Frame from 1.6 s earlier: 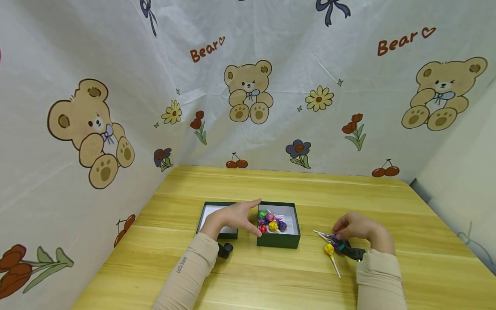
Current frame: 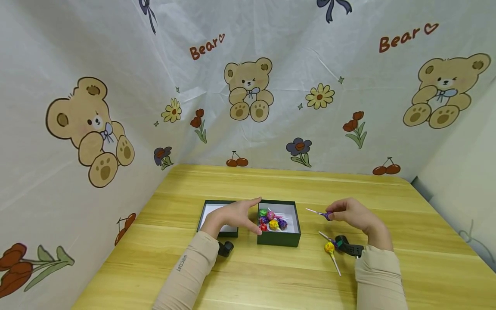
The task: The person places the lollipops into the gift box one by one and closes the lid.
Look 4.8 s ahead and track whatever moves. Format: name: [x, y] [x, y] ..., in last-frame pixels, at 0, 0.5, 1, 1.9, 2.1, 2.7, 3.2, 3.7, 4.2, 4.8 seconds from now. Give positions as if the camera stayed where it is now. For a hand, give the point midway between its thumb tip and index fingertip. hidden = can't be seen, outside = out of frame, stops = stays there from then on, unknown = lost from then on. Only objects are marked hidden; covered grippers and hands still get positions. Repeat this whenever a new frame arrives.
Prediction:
purple lollipop: [327, 215] [323, 210] [322, 204] [311, 199] [307, 198] [289, 199] [276, 208] [271, 217] [270, 220] [270, 224]
right hand: [331, 217] [326, 211] [325, 205] [314, 199] [309, 197] [292, 200] [278, 208] [273, 218] [271, 220] [271, 226]

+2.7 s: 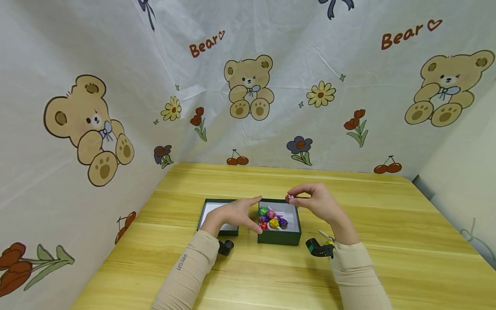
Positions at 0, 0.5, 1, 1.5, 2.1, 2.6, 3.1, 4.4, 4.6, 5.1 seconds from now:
purple lollipop: [289, 198] [276, 207] [272, 216] [270, 219] [270, 223] [271, 224] stops
right hand: [292, 199] [279, 207] [273, 217] [271, 219] [272, 225] [274, 225] [281, 219] [329, 225] [334, 227] [338, 238]

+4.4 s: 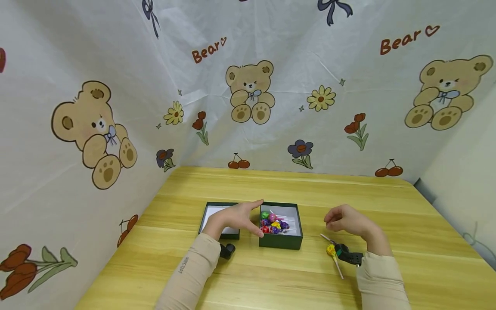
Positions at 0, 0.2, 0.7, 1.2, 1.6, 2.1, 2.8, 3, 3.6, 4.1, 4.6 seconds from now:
purple lollipop: [342, 249] [342, 249] [342, 249] [340, 248] [340, 248] [340, 249] [337, 245] [335, 242] [325, 225] [313, 221] [301, 216]
right hand: [330, 227] [335, 230] [339, 241] [340, 250] [341, 253] [341, 254] [337, 248] [336, 245] [326, 228] [314, 222] [303, 216]

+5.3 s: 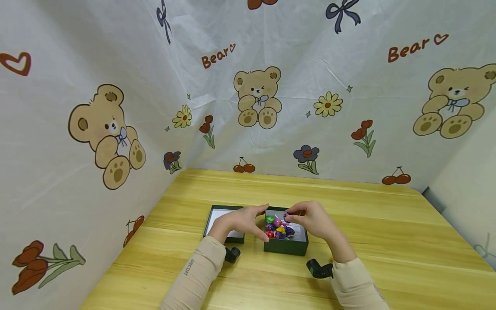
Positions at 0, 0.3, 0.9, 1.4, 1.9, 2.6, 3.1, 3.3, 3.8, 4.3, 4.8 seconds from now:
purple lollipop: [288, 216] [282, 219] [276, 225] stops
right hand: [289, 218] [283, 220] [277, 225] [276, 227] [276, 227] [282, 222] [307, 226] [319, 232] [335, 251] [338, 259] [336, 257]

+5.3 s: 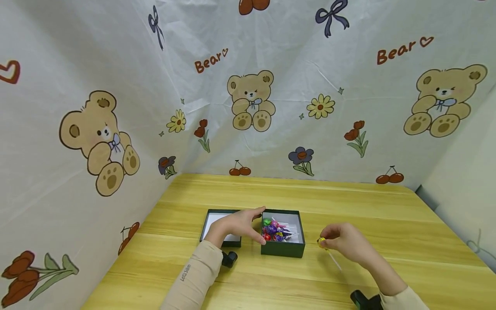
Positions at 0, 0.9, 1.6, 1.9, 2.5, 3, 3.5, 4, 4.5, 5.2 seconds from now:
yellow lollipop: [322, 242] [296, 229] [279, 229] [274, 233] [272, 236] stops
green gift box lid: [222, 226] [222, 226] [222, 226] [222, 226] [222, 226] [222, 226] [222, 226] [222, 226] [223, 229] [228, 213]
right hand: [323, 244] [296, 229] [280, 230] [276, 233] [274, 239] [274, 238] [263, 224] [239, 225] [240, 232] [241, 209]

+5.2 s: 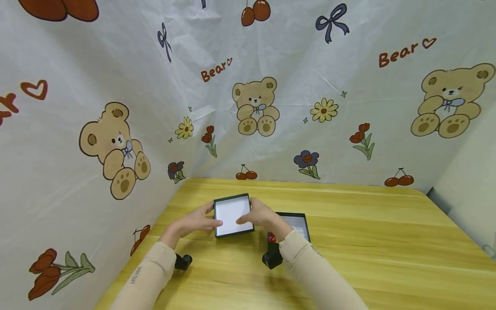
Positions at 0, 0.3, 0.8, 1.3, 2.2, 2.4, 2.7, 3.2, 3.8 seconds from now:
green gift box lid: [233, 215] [239, 201] [249, 184] [267, 187] [289, 214] [291, 216] [291, 220] [290, 224] [289, 227]
left hand: [220, 212] [221, 186] [230, 182] [247, 188] [270, 211] [272, 217] [273, 221] [272, 227] [271, 230]
right hand: [246, 211] [257, 186] [273, 174] [291, 185] [315, 217] [316, 218] [315, 220] [313, 225] [312, 229]

